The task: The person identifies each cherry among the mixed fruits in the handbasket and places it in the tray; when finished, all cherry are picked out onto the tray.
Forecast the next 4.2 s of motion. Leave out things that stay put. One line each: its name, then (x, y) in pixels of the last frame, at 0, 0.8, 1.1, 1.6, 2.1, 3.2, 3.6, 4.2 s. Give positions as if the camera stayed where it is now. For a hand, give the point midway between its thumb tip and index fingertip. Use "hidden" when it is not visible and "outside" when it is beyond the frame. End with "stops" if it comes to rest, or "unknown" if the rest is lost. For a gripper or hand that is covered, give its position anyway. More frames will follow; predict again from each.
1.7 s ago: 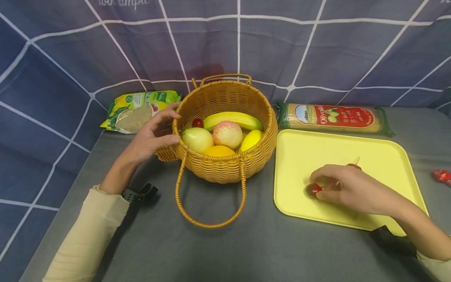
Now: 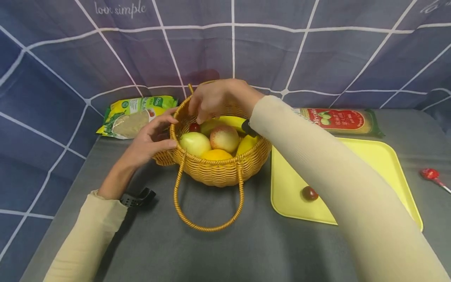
dark red cherry: (195, 128) hidden hidden hidden (197, 120) (213, 112) (243, 113) (322, 161)
right hand: (190, 116) (192, 132) (193, 129) (193, 131) (195, 125) (210, 118) (239, 120) (317, 161)

